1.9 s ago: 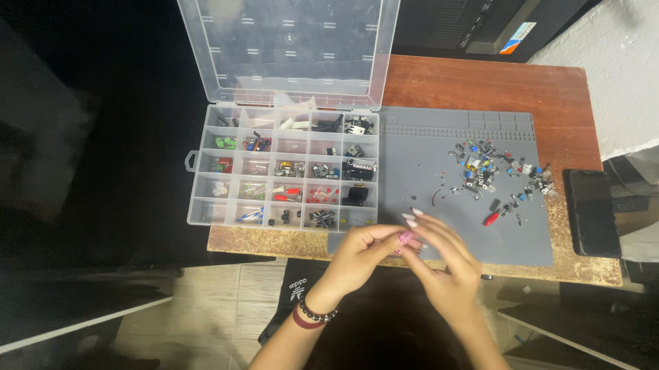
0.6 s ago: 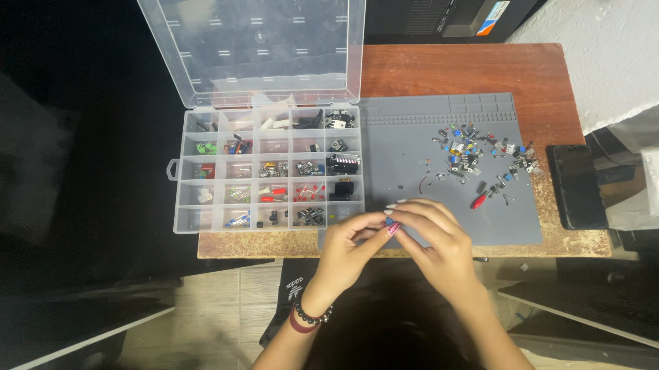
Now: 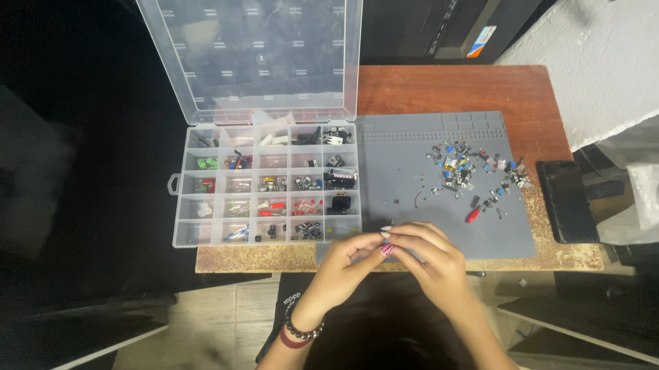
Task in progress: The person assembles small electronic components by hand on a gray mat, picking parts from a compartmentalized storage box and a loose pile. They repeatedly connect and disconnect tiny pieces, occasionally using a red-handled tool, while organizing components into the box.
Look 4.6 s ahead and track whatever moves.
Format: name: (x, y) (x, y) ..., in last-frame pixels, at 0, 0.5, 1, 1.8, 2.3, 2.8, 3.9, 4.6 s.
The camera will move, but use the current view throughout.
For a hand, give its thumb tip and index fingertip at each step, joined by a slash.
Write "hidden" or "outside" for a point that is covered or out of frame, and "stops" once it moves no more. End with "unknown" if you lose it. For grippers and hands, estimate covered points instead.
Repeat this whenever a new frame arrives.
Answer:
small light-blue electronic component: (387, 243) (384, 244) (382, 246) (387, 252) (392, 257) (397, 261) (417, 235) (403, 233)
left hand: (386, 253)/(393, 238) (382, 251)/(385, 238) (387, 251)/(382, 246) (390, 258)/(394, 247) (393, 262)/(402, 257) (390, 264)/(399, 258) (400, 268)/(402, 254) (404, 244)/(399, 227)
right hand: (391, 249)/(388, 239) (386, 251)/(385, 243) (387, 252)/(383, 243) (393, 253)/(381, 244) (391, 258)/(385, 249) (394, 262)/(392, 257) (411, 235)/(417, 230) (401, 233)/(406, 227)

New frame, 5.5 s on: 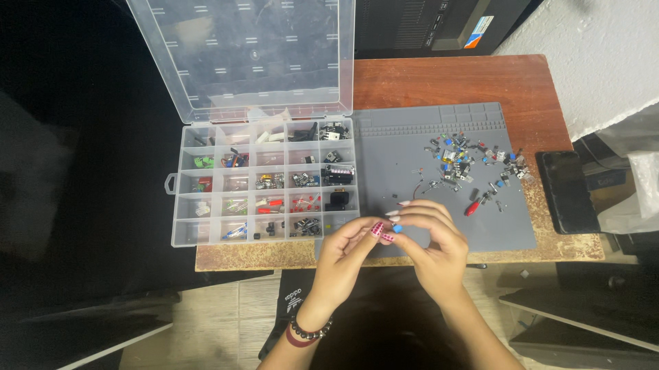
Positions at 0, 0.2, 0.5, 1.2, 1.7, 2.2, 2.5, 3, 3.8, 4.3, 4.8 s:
small light-blue electronic component: (397, 228) (398, 229) (389, 232) (396, 242) (391, 242) (390, 234) (390, 229) (395, 223) hidden hidden (394, 220)
left hand: (378, 230)/(390, 226) (379, 232)/(391, 226) (394, 242)/(393, 228) (396, 253)/(395, 238) (396, 249)/(393, 243) (380, 238)/(378, 227) (392, 248)/(387, 229) (383, 239)/(387, 234) (387, 234)/(382, 238) (374, 221)/(375, 252) (375, 227)/(381, 208)
right hand: (386, 232)/(395, 224) (386, 233)/(401, 228) (383, 231)/(392, 228) (389, 238)/(396, 240) (377, 240)/(393, 240) (382, 235)/(376, 225) (387, 230)/(385, 223) (408, 218)/(401, 219) (399, 224)/(408, 257) (380, 235)/(376, 242) (402, 215)/(385, 225)

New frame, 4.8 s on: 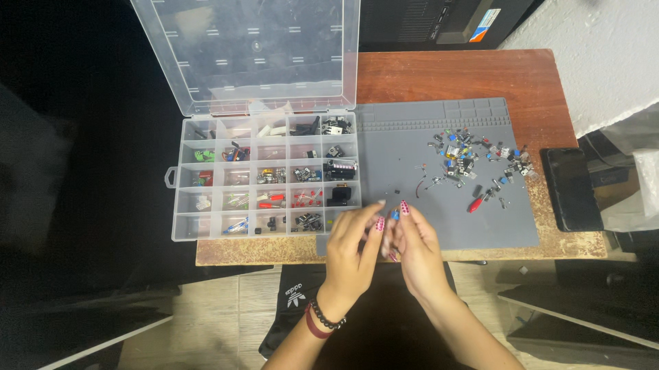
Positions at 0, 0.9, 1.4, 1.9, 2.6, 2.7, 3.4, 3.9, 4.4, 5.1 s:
small light-blue electronic component: (395, 216) (385, 226) (385, 228) (389, 222) (389, 226) (391, 226) (391, 229) (390, 229) (382, 235) (386, 235)
left hand: (377, 223)/(383, 204) (388, 230)/(388, 217) (390, 231)/(389, 218) (386, 229)/(393, 216) (384, 231)/(390, 222) (385, 233)/(393, 219) (389, 237)/(395, 222) (384, 236)/(390, 220) stops
right hand: (404, 212)/(387, 222) (401, 222)/(383, 226) (389, 226)/(374, 222) (384, 226)/(382, 219) (395, 228)/(384, 223) (394, 226)/(385, 220) (390, 233)/(382, 222) (390, 235)/(384, 226) (392, 235)/(378, 224) (383, 238)/(371, 227)

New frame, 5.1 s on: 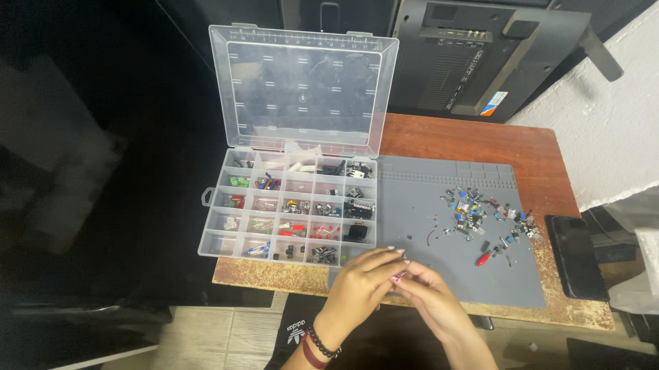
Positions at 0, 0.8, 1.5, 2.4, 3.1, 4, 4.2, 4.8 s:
small light-blue electronic component: (398, 275) (397, 272) (395, 271) (396, 269) (401, 270) (214, 185) (229, 174) hidden
left hand: (396, 276)/(406, 262) (393, 274)/(398, 261) (394, 276)/(398, 265) (393, 271)/(400, 258) (398, 271)/(406, 259) (217, 191)/(220, 178) (233, 182)/(232, 172) (228, 180)/(228, 175)
right hand: (395, 279)/(384, 268) (393, 276)/(386, 264) (399, 273)/(383, 269) (393, 273)/(389, 266) (399, 273)/(398, 271) (448, 275)/(441, 274) (441, 278)/(439, 276) (464, 260)/(461, 255)

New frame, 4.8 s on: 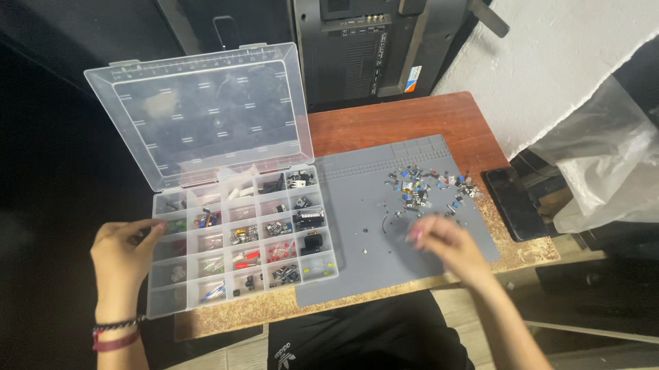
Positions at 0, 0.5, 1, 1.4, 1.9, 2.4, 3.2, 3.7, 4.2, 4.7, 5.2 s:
small dark-blue electronic component: hidden hidden (403, 178) (409, 177) (413, 180) (417, 184) (358, 241) (350, 243) (358, 241) (361, 246) (362, 246)
left hand: (161, 230)/(159, 224) (129, 251)/(118, 238) (129, 258)/(115, 247) (142, 258)/(132, 245) (193, 253)/(185, 243) (259, 248)/(256, 229) (350, 252)/(356, 235) (341, 250)/(347, 240) (353, 252)/(352, 242) (355, 252)/(356, 245) (360, 255)/(360, 242)
right hand: (417, 240)/(413, 237) (407, 178)/(413, 169) (405, 176)/(407, 173) (413, 182)/(410, 178) (418, 183)/(414, 180) (423, 185)/(420, 182) (363, 230)/(362, 254) (364, 241)/(363, 269) (366, 238)/(361, 256) (369, 239)/(355, 252) (368, 241)/(354, 253)

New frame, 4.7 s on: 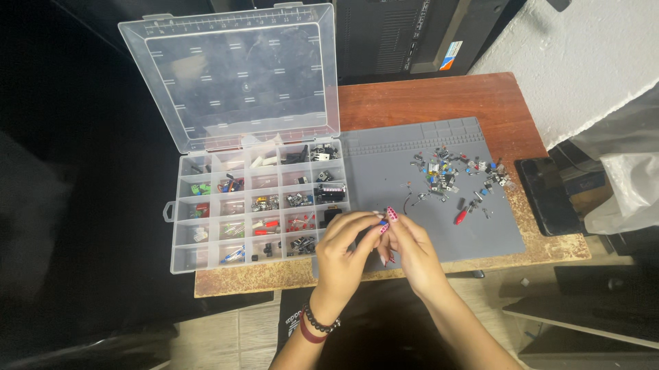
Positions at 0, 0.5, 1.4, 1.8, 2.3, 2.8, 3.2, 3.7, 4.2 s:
small dark-blue electronic component: (383, 223) (385, 222) (382, 219) (374, 226) (370, 237) (367, 227) (373, 227) (387, 215) (394, 217)
left hand: (378, 227)/(379, 221) (382, 231)/(383, 218) (364, 230)/(368, 214) (367, 234)/(371, 217) (368, 239)/(372, 231) (367, 233)/(369, 217) (371, 236)/(371, 219) (378, 241)/(376, 214) (365, 229)/(368, 213)
right hand: (391, 217)/(375, 229) (390, 219)/(375, 229) (382, 227)/(378, 214) (374, 231)/(374, 224) (374, 242)/(369, 235) (390, 224)/(377, 223) (381, 234)/(376, 227) (390, 222)/(383, 204) (383, 218)/(396, 213)

